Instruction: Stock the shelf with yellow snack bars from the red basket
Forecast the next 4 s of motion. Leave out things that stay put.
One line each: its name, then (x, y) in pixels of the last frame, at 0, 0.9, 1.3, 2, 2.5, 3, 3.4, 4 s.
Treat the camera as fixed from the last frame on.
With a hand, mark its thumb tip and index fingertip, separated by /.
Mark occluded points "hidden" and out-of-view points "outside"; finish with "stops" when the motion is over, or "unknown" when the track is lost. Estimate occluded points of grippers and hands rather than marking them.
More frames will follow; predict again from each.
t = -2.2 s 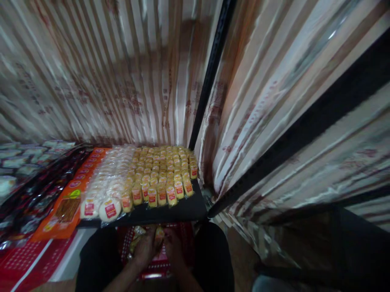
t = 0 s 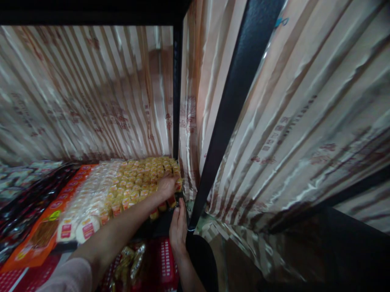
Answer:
yellow snack bar with red label: (178, 184) (177, 179) (175, 176) (175, 173) (173, 171) (172, 172) (172, 171) (175, 175)
left hand: (177, 184)/(179, 178) (175, 182)/(176, 175) (173, 181)/(175, 176) (173, 178)/(177, 175) (173, 179)/(175, 176) (173, 181)/(174, 176) (172, 179)/(173, 180) (172, 178)/(174, 177)
right hand: (178, 209)/(180, 199) (183, 185)/(184, 179) (179, 180)/(179, 177) (183, 173)/(182, 171) (179, 168)/(177, 165) (179, 167)/(177, 164) (178, 167)/(175, 164) (177, 183)/(177, 175)

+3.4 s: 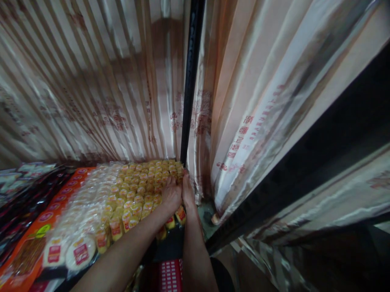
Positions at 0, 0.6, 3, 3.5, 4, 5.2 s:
yellow snack bar with red label: (179, 179) (183, 184) (183, 195) stops
yellow snack bar with red label: hidden hidden (139, 274) (147, 285) (156, 285) (171, 204)
right hand: (187, 175)/(183, 170) (188, 198)/(187, 186) outside outside/(146, 277) outside/(157, 278) (175, 232)/(178, 211)

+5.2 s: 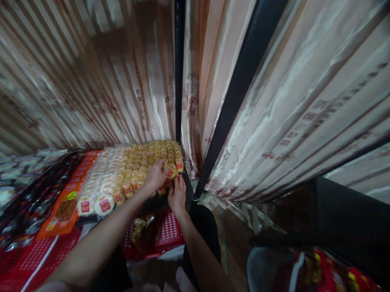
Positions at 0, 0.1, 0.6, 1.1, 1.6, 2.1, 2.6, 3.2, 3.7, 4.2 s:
yellow snack bar with red label: (170, 170) (172, 169) (182, 168) stops
left hand: (168, 167)/(167, 160) (171, 165)/(170, 157) (182, 166)/(184, 160) (184, 165)/(186, 161) (182, 166)/(184, 160) (182, 173)/(185, 173) (159, 221)/(166, 214) (143, 229)/(144, 228) unknown
right hand: (174, 189)/(176, 175) (173, 190)/(175, 176) (173, 192)/(174, 177) (173, 191)/(175, 178) (173, 192)/(174, 180) (172, 190)/(173, 179) (178, 191)/(175, 181) (151, 225)/(145, 224) unknown

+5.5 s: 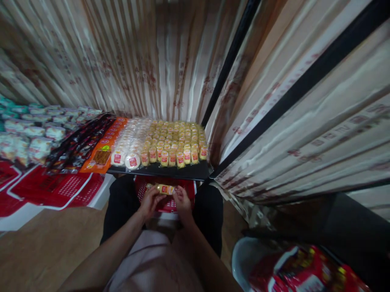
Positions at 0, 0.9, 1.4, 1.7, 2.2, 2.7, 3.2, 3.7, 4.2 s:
yellow snack bar with red label: (165, 190) (182, 198) (179, 190) (184, 181) (191, 170) (199, 161) (196, 158) stops
left hand: (160, 191)/(159, 188) (182, 203)/(181, 194) (180, 194)/(178, 188) (186, 184)/(182, 181) (191, 173)/(189, 168) (197, 162)/(197, 161) (194, 159)/(195, 152) stops
right hand: (175, 191)/(176, 187) (186, 187)/(185, 184) (183, 183)/(182, 177) (194, 182)/(190, 177) (194, 178)/(196, 170) (198, 168)/(202, 160) (197, 165)/(199, 159) (205, 156)/(207, 151) (202, 157)/(204, 151)

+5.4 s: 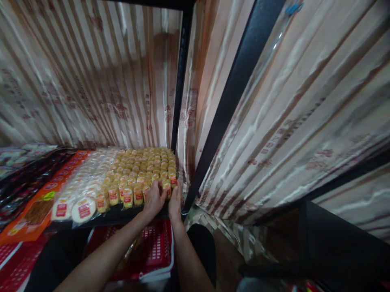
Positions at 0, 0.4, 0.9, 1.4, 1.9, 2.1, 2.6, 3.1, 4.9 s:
yellow snack bar with red label: (166, 187) (167, 188) (169, 184) (172, 187) (178, 179) (175, 183) (174, 180) (172, 178) (173, 183)
left hand: (165, 189)/(162, 182) (165, 186)/(164, 177) (165, 186)/(166, 178) (169, 187)/(170, 183) (175, 178)/(176, 174) (174, 181)/(174, 179) (171, 181)/(171, 175) (168, 186)/(171, 188) unknown
right hand: (177, 187)/(177, 180) (177, 187)/(177, 179) (174, 189)/(176, 180) (170, 196)/(177, 184) (174, 197)/(181, 185) (173, 198)/(180, 185) (171, 198)/(175, 183) (168, 197)/(172, 184) unknown

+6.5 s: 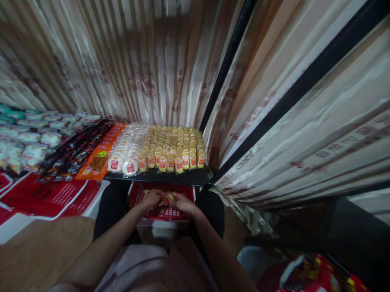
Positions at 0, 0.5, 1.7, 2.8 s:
yellow snack bar with red label: (169, 199) (176, 191) (196, 165) (195, 165)
left hand: (165, 197)/(167, 199) (169, 192)/(171, 186) (192, 169)/(198, 157) (192, 173)/(198, 170)
right hand: (165, 203)/(166, 202) (180, 196)/(178, 191) (195, 182)/(196, 172) (196, 183)/(194, 170)

